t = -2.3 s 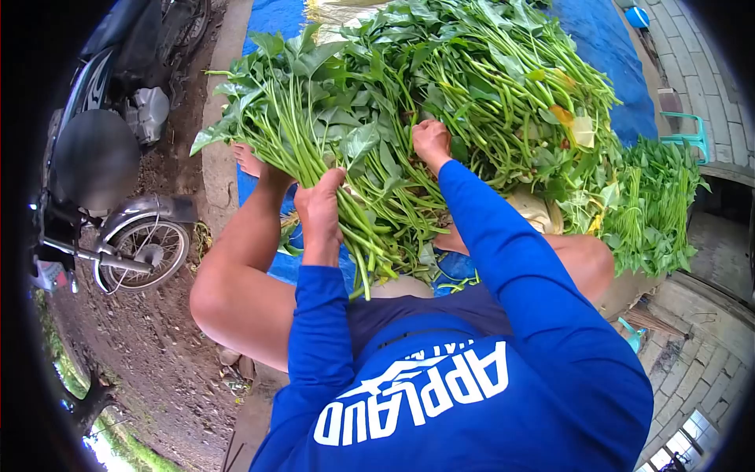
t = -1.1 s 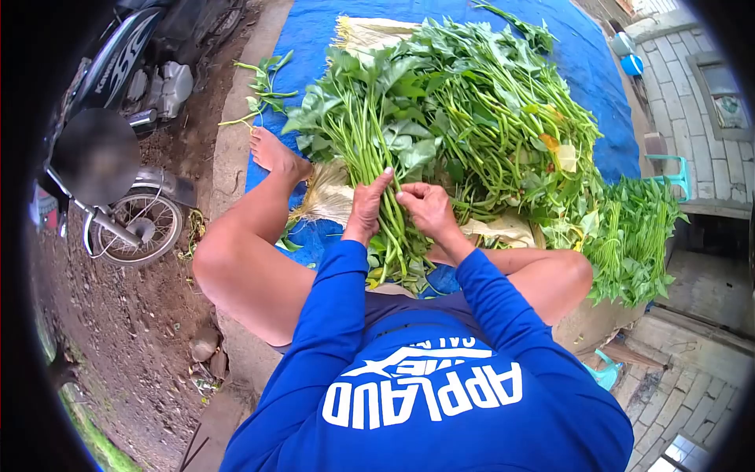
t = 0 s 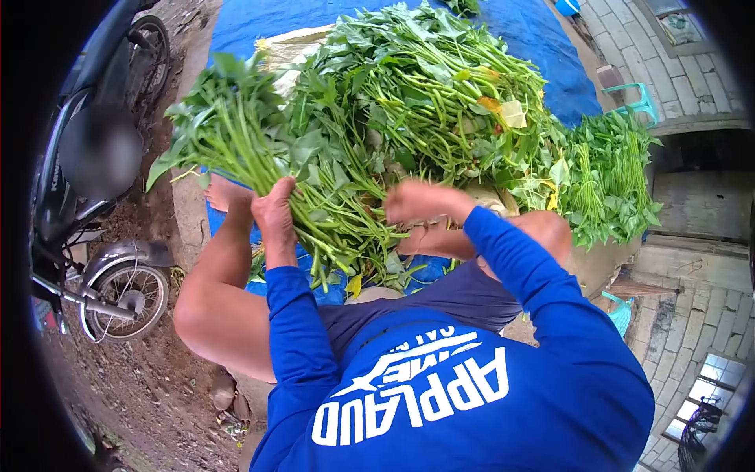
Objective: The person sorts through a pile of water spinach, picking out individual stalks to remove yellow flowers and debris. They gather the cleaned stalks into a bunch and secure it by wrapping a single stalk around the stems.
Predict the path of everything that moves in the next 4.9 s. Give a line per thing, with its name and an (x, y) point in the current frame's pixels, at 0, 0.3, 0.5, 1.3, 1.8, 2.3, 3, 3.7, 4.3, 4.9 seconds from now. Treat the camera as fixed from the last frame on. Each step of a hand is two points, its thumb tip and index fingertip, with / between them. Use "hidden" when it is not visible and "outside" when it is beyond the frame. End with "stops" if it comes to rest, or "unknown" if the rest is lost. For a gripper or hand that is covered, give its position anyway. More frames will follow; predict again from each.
bunch of water spinach: (251, 163) (245, 161) (241, 160) (253, 147) (276, 119) (274, 118) outside (244, 147) (195, 175) (219, 179)
tangled clump of water spinach: (454, 57) (442, 54) (440, 55) (462, 48) (467, 46) (475, 32) (573, 13) (356, 165) (337, 187) (337, 187)
water spinach stalk: hidden hidden hidden hidden hidden hidden hidden hidden (345, 180) (360, 117)
left hand: (287, 178)/(291, 181) (282, 172)/(286, 178) (275, 170)/(280, 176) (280, 162)/(287, 170) (300, 147)/(303, 152) (300, 142)/(304, 150) outside (268, 153)/(268, 160) (228, 174)/(232, 180) (243, 184)/(251, 191)
right hand: (393, 215)/(390, 216) (466, 78)/(468, 71) (468, 89)/(471, 79) (492, 71)/(507, 46) (493, 70)/(503, 48) (511, 55)/(513, 36) outside (421, 170)/(427, 158) (364, 206)/(369, 203) (402, 134)/(398, 136)

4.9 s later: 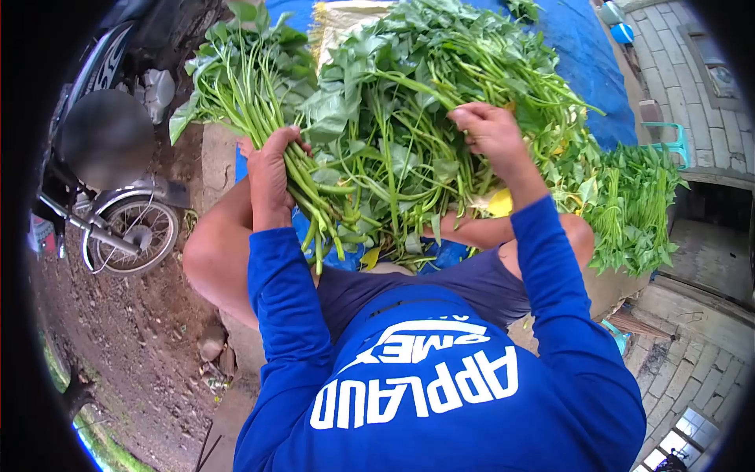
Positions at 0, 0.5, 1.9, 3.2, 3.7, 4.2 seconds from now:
bunch of water spinach: (264, 118) (324, 114) (252, 120) (355, 143) (348, 151) (232, 114)
water spinach stalk: (419, 88) (543, 39) hidden hidden hidden hidden
water spinach stalk: hidden hidden (385, 156) (374, 138) (368, 163) hidden
left hand: (289, 128)/(295, 137) (348, 127)/(354, 133) (291, 131)/(291, 137) (376, 158)/(381, 162) (380, 167)/(382, 171) (262, 118)/(264, 127)
right hand: (456, 113)/(452, 115) (564, 95)/(554, 83) (392, 183)/(399, 179) (390, 168)/(392, 162) (382, 188)/(380, 185) (414, 153)/(411, 152)

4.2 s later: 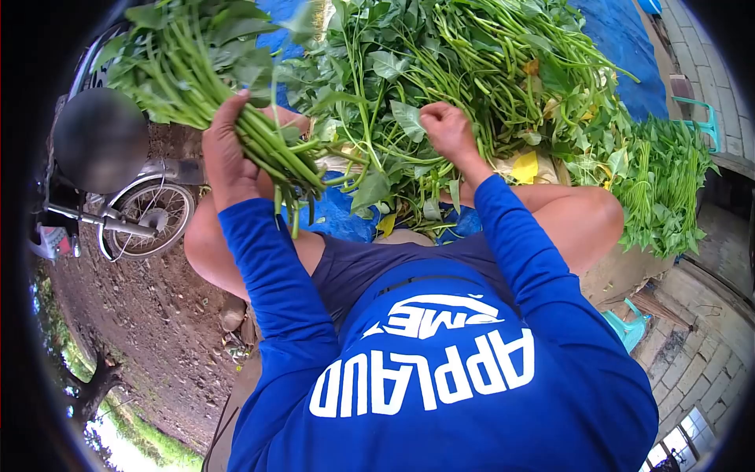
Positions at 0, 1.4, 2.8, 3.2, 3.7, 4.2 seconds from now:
bunch of water spinach: (212, 94) (260, 104) (329, 102) (339, 105) (345, 111) (362, 126)
water spinach stalk with yellow leaf: (405, 94) (454, 51) outside hidden outside (387, 134)
left hand: (244, 93)/(249, 101) (287, 107)/(290, 113) (356, 111)/(363, 118) (365, 115)/(372, 121) (372, 119)/(378, 124) (383, 133)/(389, 136)
right hand: (424, 114)/(421, 114) (499, 89)/(505, 78) outside unknown

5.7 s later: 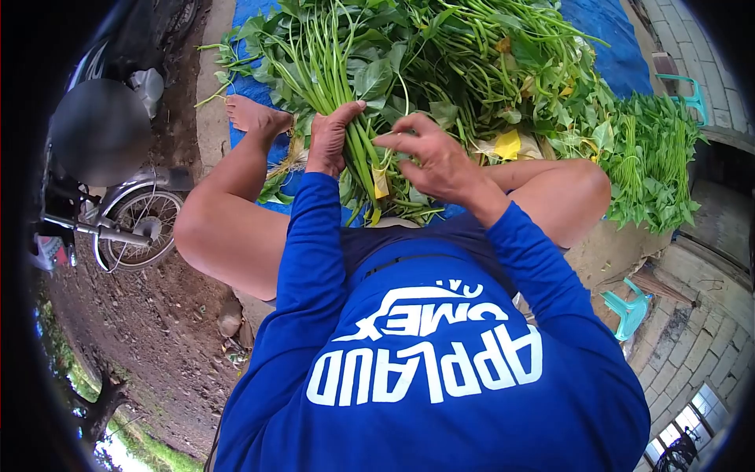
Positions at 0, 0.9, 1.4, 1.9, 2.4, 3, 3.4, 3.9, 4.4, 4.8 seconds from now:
bunch of water spinach: (330, 94) (321, 89) (284, 96) (290, 84) (285, 79) (338, 66) (267, 88) (215, 116) (227, 101) (293, 78)
thin leaf stem: (405, 100) (396, 116) (423, 231) (369, 155) hidden hidden hidden hidden hidden hidden
thin leaf stem: hidden hidden hidden hidden hidden (409, 39) (392, 40) hidden hidden hidden
water spinach stalk: hidden hidden hidden hidden hidden hidden hidden (357, 107) (407, 85) (482, 22)
left hand: (361, 103)/(358, 103) (346, 101)/(348, 101) (312, 91)/(315, 92) (321, 93)/(323, 96) (312, 98)/(314, 101) (375, 115)/(361, 103) (299, 95)/(295, 94) (238, 106)/(239, 104) (256, 101)/(258, 98) (322, 92)/(325, 93)
right hand: (399, 158)/(386, 142) (401, 168)/(389, 156) (447, 223)/(446, 216) (395, 166)/(399, 160) (640, 132)/(654, 119) (438, 4)/(434, 8) (422, 27)/(418, 29) (351, 130)/(352, 138) (391, 113)/(396, 111) (486, 65)/(489, 52)

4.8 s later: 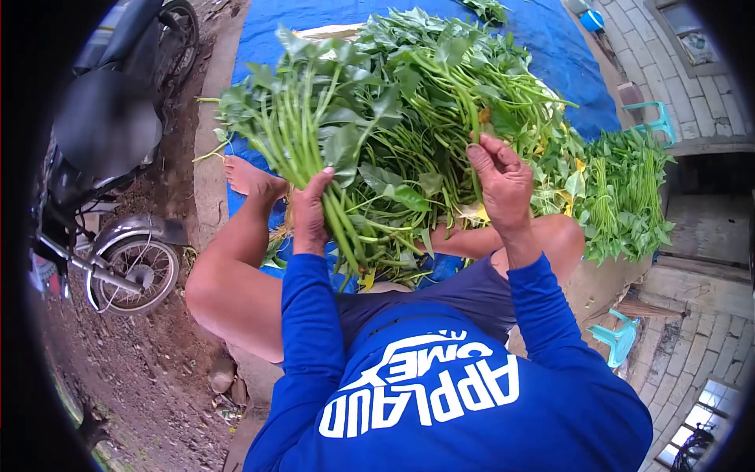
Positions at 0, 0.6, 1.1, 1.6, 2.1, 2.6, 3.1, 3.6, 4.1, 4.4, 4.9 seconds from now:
bunch of water spinach: (301, 153) (333, 180) (341, 184) (340, 179) (340, 176) (314, 175) (236, 176) (253, 165) (305, 144) (339, 172) (340, 175)
water spinach stalk: (470, 109) (358, 179) hidden hidden hidden hidden hidden hidden hidden hidden hidden
water spinach stalk: hidden hidden hidden hidden hidden hidden (355, 171) (412, 133) (468, 51) (364, 174) (367, 185)
left hand: (328, 169)/(329, 170) (357, 190)/(363, 192) (371, 200)/(364, 193) (370, 192)/(362, 183) (372, 193)/(362, 188) (344, 192)/(338, 188) (266, 175)/(258, 170) (285, 168)/(275, 163) (344, 167)/(336, 162) (363, 183)/(367, 182) (371, 187)/(357, 184)
right hand: (473, 149)/(475, 136) (369, 205)/(374, 201) (372, 189)/(376, 183) (368, 168)/(370, 166) (369, 160)/(370, 152) (360, 142)/(357, 142) (348, 202)/(358, 205) (458, 174)/(448, 169) (483, 120)/(487, 98) (381, 194)/(379, 183) (380, 206)/(385, 203)

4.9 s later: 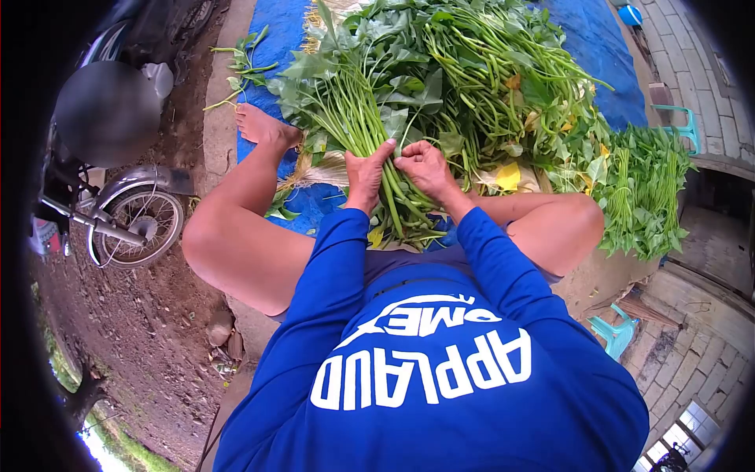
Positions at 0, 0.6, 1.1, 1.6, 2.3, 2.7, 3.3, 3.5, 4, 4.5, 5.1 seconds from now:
bunch of water spinach: (357, 125) (358, 126) (361, 132) (361, 129) (328, 105) (322, 85) (284, 81) (277, 89) (276, 100) (279, 93) (310, 93)
water spinach stalk: (385, 137) (384, 126) (391, 122) hidden hidden hidden hidden hidden hidden hidden hidden
water spinach stalk: hidden hidden hidden hidden hidden hidden hidden hidden (473, 82) (548, 135) (571, 96)
left hand: (389, 140)/(374, 136) (393, 144)/(392, 143) (391, 145)/(389, 144) (392, 154)/(386, 150) (347, 124)/(363, 125) (344, 102)/(351, 106) (313, 98)/(317, 101) (309, 105)/(311, 109) (309, 112)/(311, 118) (310, 112)/(314, 117) (344, 119)/(348, 124)
right hand: (396, 160)/(403, 158) (408, 150)/(407, 153) (416, 147)/(417, 148) (396, 142)/(401, 146) (458, 45)/(447, 43) (477, 145)/(478, 121) (544, 199)/(545, 186) (521, 143)/(518, 136) (488, 106)/(491, 103) (620, 117)/(619, 101) (618, 121)/(611, 110)

